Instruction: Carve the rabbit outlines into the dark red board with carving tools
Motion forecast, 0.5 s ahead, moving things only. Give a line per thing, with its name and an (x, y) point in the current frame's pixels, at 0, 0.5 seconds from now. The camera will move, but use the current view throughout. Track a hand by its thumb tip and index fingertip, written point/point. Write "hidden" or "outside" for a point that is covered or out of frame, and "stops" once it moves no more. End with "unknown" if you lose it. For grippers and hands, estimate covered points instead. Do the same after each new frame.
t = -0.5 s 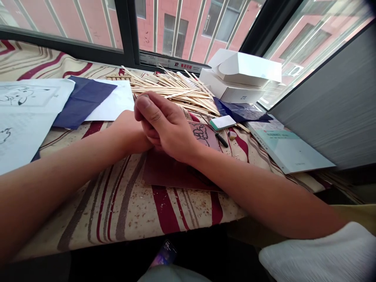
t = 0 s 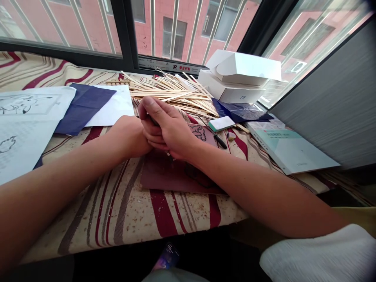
wooden-handled carving tool: (160, 133) (176, 129)
right hand: (138, 90)/(144, 115) (157, 84)/(161, 107)

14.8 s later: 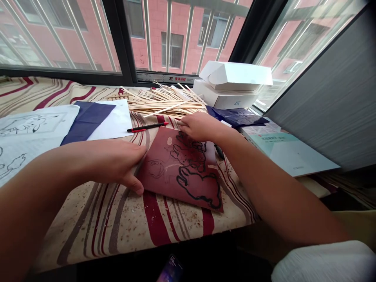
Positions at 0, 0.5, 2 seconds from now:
dark red board with rabbit outlines: (181, 166) (175, 165) (180, 182)
wooden-handled carving tool: (184, 124) (184, 122) (150, 129)
left hand: (140, 187)/(135, 168) (126, 168)/(122, 167) (154, 143)/(155, 147)
right hand: (181, 127)/(184, 130) (182, 126)/(186, 130) (130, 111)/(133, 118)

